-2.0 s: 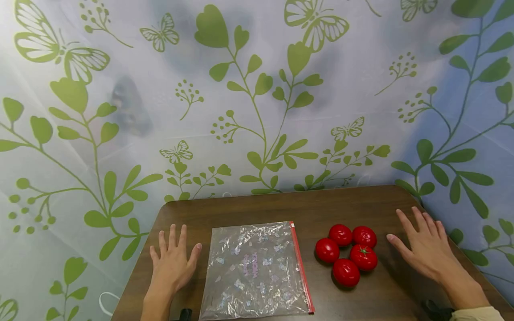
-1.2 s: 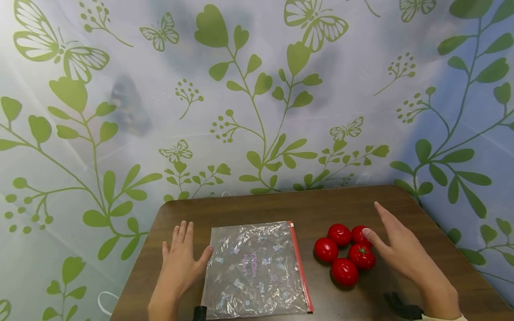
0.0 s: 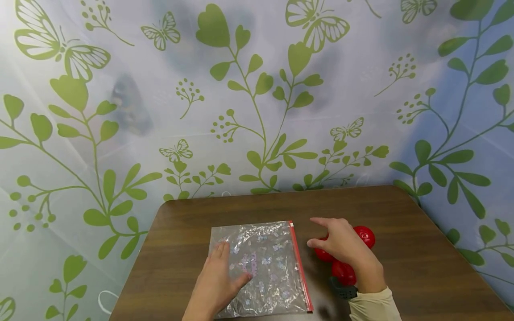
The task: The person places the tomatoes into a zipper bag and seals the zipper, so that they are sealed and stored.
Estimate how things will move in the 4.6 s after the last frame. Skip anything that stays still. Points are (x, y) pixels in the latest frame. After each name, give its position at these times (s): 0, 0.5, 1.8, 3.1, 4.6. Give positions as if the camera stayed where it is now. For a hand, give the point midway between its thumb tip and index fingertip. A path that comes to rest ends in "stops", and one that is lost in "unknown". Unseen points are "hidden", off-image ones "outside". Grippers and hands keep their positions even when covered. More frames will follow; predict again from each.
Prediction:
clear zipper bag with red seal: (255, 267) (255, 267) (243, 260) (239, 259) (239, 259)
left hand: (242, 260) (249, 274) (232, 273) (230, 275) (244, 270)
right hand: (313, 234) (303, 240) (293, 238) (282, 241) (282, 243)

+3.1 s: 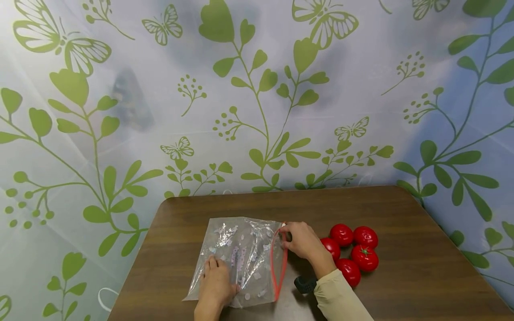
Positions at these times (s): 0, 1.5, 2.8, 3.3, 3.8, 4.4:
left hand: (232, 274) (245, 270) (293, 278) (291, 273) (277, 269) (274, 285)

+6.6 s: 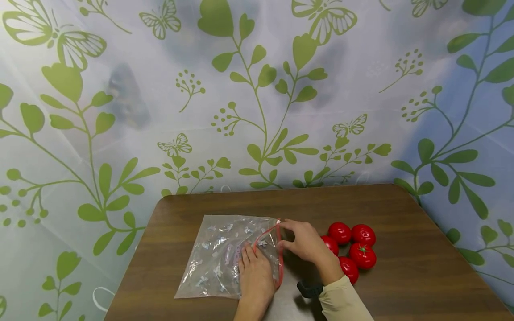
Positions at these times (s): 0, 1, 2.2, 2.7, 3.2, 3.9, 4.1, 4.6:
right hand: (282, 236) (321, 230) (385, 235) (388, 237) (380, 236) (375, 236) stops

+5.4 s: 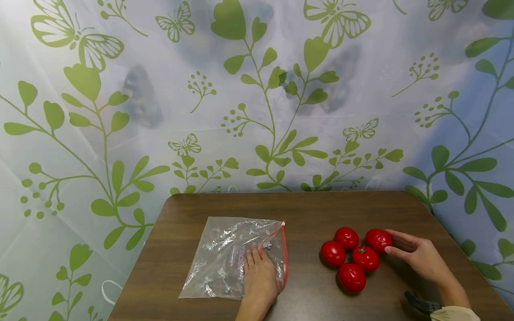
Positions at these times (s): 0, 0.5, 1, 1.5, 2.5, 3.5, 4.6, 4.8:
smooth red tomato: (378, 241) (390, 237) (376, 239) (357, 242) (317, 242) (287, 246) (276, 251) (275, 251)
right hand: (390, 240) (402, 237) (389, 238) (368, 241) (326, 241) (295, 244) (282, 250) (281, 250)

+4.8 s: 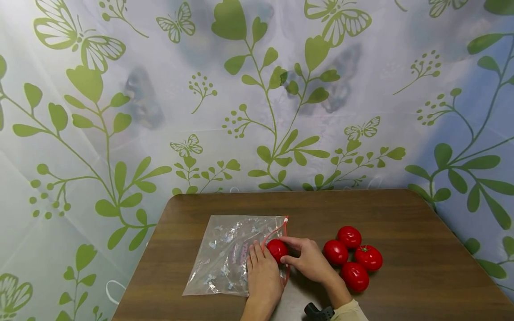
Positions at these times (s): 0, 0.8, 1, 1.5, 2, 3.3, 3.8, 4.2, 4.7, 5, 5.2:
right hand: (283, 250) (284, 250) (283, 250) (280, 250) (276, 250) (281, 249) (297, 244) (315, 243) (338, 245) (356, 249) (366, 250)

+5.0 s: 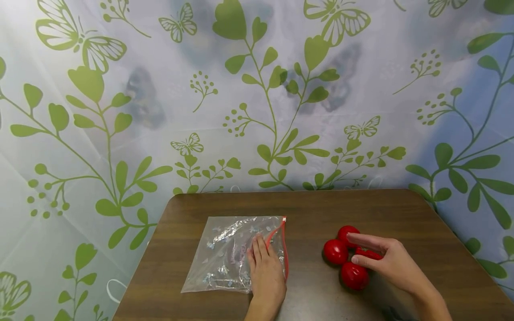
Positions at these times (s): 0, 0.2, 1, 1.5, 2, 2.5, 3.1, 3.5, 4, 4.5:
right hand: (355, 248) (365, 249) (391, 253) (393, 257) (386, 257) (381, 258) (380, 258) (389, 259) (390, 253) (379, 250)

